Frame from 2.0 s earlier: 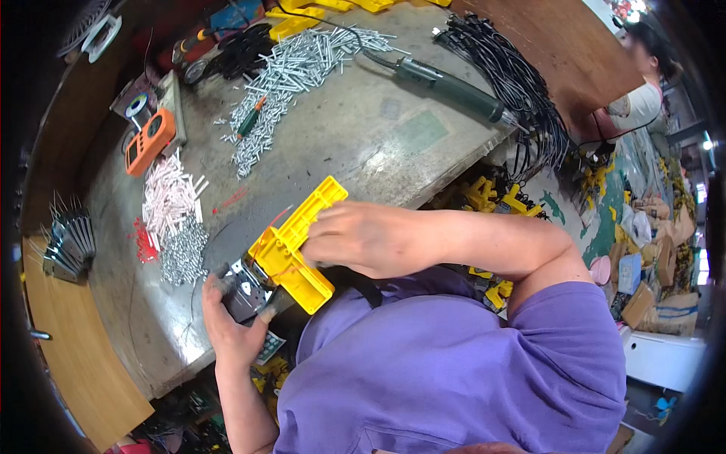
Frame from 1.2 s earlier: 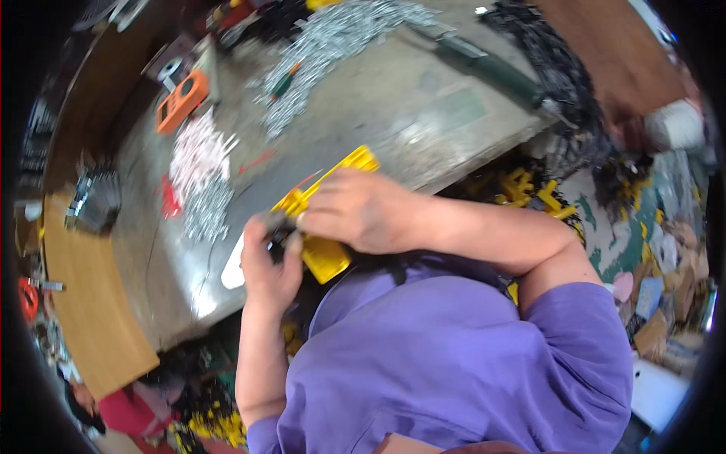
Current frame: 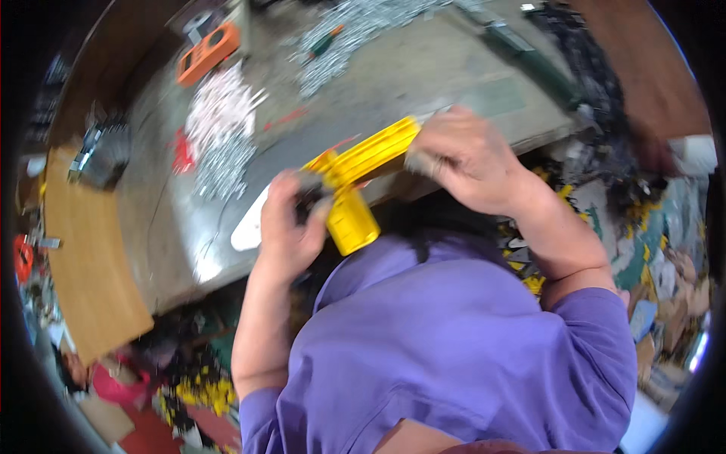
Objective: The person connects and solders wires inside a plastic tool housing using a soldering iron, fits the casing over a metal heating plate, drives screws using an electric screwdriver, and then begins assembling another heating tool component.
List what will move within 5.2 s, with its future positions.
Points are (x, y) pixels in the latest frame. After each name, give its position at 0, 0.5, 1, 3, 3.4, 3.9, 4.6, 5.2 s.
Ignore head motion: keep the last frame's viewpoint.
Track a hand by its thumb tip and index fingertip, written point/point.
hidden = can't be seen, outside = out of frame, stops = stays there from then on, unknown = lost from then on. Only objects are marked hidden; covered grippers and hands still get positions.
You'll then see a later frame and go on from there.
yellow tool housing with metal heating plate: (334, 182) (328, 182) (321, 177) (316, 184) stops
black power cord with plug: hidden (588, 61) (620, 37) (460, 83) (462, 85) (451, 97) (471, 81) (475, 84)
white insulating sleeve: hidden hidden hidden (287, 166) (322, 173) (341, 190) hidden hidden
left hand: (322, 203)/(309, 178) (312, 213)/(316, 184) (341, 220)/(314, 172) (307, 171)/(260, 139) (334, 186)/(280, 162) (346, 199)/(323, 172) (257, 134)/(240, 115) (262, 117)/(261, 97)
right hand: (418, 165)/(418, 159) (584, 57)/(591, 54) (615, 2)/(613, 3) (381, 158)/(384, 152) (374, 169)/(378, 165) (345, 212)/(336, 172) (405, 187)/(421, 199) (402, 212)/(396, 207)

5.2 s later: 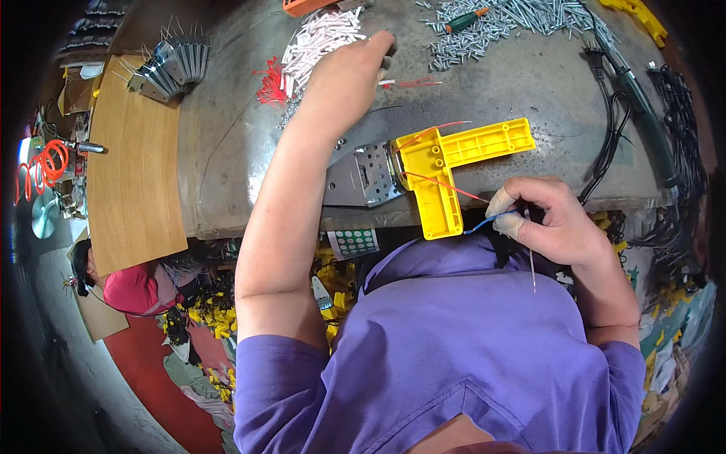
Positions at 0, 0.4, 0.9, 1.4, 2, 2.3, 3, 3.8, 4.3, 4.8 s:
white insulating sleeve: hidden hidden (441, 155) (453, 178) hidden hidden hidden hidden hidden hidden
small indicator light with red leads: (413, 84) (413, 84) (413, 84) (413, 84) (413, 84) (413, 84) (412, 79) (520, 124) (516, 144) (517, 165)
left hand: (377, 69)/(382, 48) (418, 83)/(402, 42) (463, 175)/(424, 106) (469, 199)/(441, 132) (462, 208)/(466, 168) (405, 208)/(398, 186) (392, 80)/(384, 48) (486, 144)/(458, 87) (490, 172)/(460, 120) (490, 186)/(459, 141)
right hand: (503, 223)/(498, 215) (515, 184)/(509, 185) (507, 198)/(506, 195) (506, 200)/(503, 199) (480, 205)/(480, 176) (496, 201)/(503, 200) (521, 173)/(512, 174) (513, 142)/(505, 120) (526, 155)/(511, 137) (552, 158)/(538, 137)

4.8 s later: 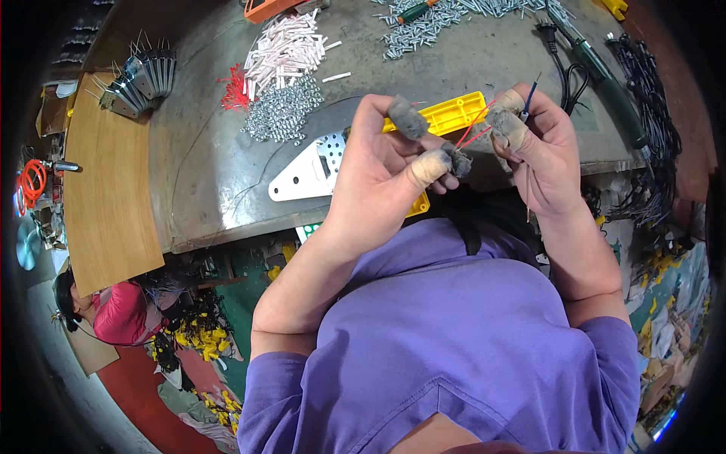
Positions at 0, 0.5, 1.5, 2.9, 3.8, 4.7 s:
black power cord with plug: (572, 86) (570, 89) (541, 86) (521, 75) (521, 79) (526, 80)
small indicator light with red leads: (472, 131) (455, 141) (391, 140) (389, 161) (397, 170) (395, 145)
left hand: (449, 157)/(414, 120) (434, 170)/(392, 123) (397, 149)/(374, 84) (406, 147)/(376, 89) (407, 158)/(395, 128) (398, 158)/(395, 111)
right hand: (509, 123)/(492, 106) (496, 135)/(485, 120) (453, 138)/(448, 101) (439, 138)/(430, 117) (430, 153)/(431, 150) (434, 148)/(430, 139)

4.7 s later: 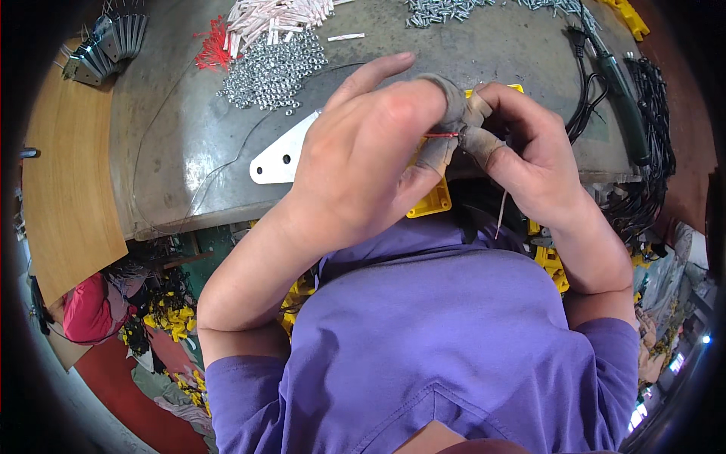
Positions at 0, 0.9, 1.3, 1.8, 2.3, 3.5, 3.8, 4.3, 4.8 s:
black power cord with plug: (590, 96) (593, 97) (591, 89) (586, 76) (584, 74) (579, 80) (579, 80) (576, 76) (576, 82)
small indicator light with red leads: (442, 135) (427, 112) hidden hidden hidden hidden (448, 137) stops
left hand: (424, 145)/(452, 94) (414, 103)/(389, 36) (438, 82)/(416, 23) (439, 95)/(417, 21) (430, 102)/(406, 35) (425, 113)/(397, 38) (425, 120)/(428, 65) (435, 117)/(429, 58) (428, 105)/(446, 54)
right hand: (474, 142)/(467, 129) (460, 119)/(455, 98) (504, 86)/(478, 61) (481, 103)/(467, 70) (498, 155)/(498, 133) (461, 114)/(459, 88) (466, 104)/(467, 100) (463, 126)/(458, 110) (472, 115)/(471, 93)

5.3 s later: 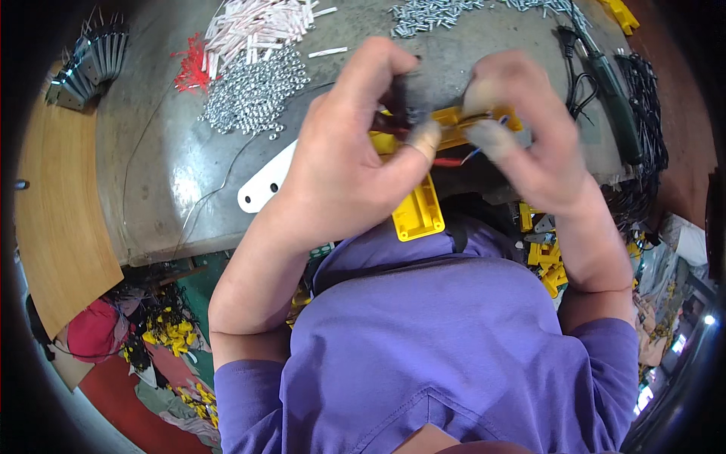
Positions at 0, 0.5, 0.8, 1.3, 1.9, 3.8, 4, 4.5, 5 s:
black power cord with plug: (579, 93) (590, 105) (596, 95) stops
small indicator light with red leads: (445, 161) (438, 162) (428, 138) (408, 98) stops
black and orange soldering iron: hidden hidden hidden hidden outside (630, 147) (630, 148) (628, 143) hidden
thin solder wire: (204, 200) (204, 200) (204, 200) (197, 218) (207, 200) (217, 204) (217, 205) (214, 203) (209, 189)
left hand: (428, 135)/(415, 82) (424, 118)/(398, 70) (410, 105)/(382, 58) (302, 98)/(295, 68) (358, 110)/(327, 82) (404, 135)/(396, 117) (411, 137)/(405, 120) (410, 132)/(407, 117) (328, 41)/(314, 7)
right hand: (483, 136)/(486, 84) (518, 167)/(525, 105) (524, 143)/(512, 88) outside unknown

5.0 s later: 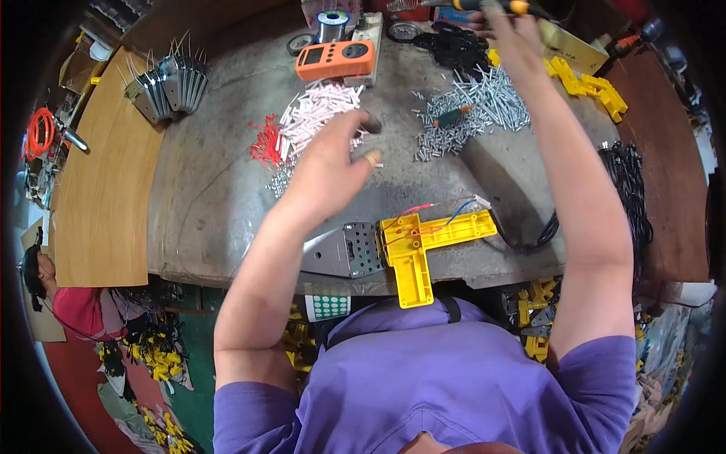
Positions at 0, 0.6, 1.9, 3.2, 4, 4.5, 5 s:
yellow tool housing with metal heating plate: (405, 238) (405, 238) (405, 238) (417, 245) (422, 251) (418, 252) (416, 256)
black power cord with plug: (544, 233) (544, 233) (552, 192) (553, 196) (542, 236) stops
white insulating sleeve: (481, 204) hidden hidden (448, 245) (451, 257) stops
small green and orange screwdriver: (451, 117) (451, 117) (451, 117) hidden hidden hidden (440, 221)
left hand: (371, 154)/(365, 125) (480, 189)/(477, 165) (470, 258)/(478, 238) (412, 228)/(424, 191) (402, 245)/(417, 216) (406, 239)/(419, 212) (415, 240)/(424, 213)
right hand: (486, 1)/outside (477, 116)/(468, 107) (477, 209)/(461, 194) (470, 249)/(472, 241) (465, 102)/(453, 93) (494, 123)/(473, 116) (505, 149)/(504, 212)

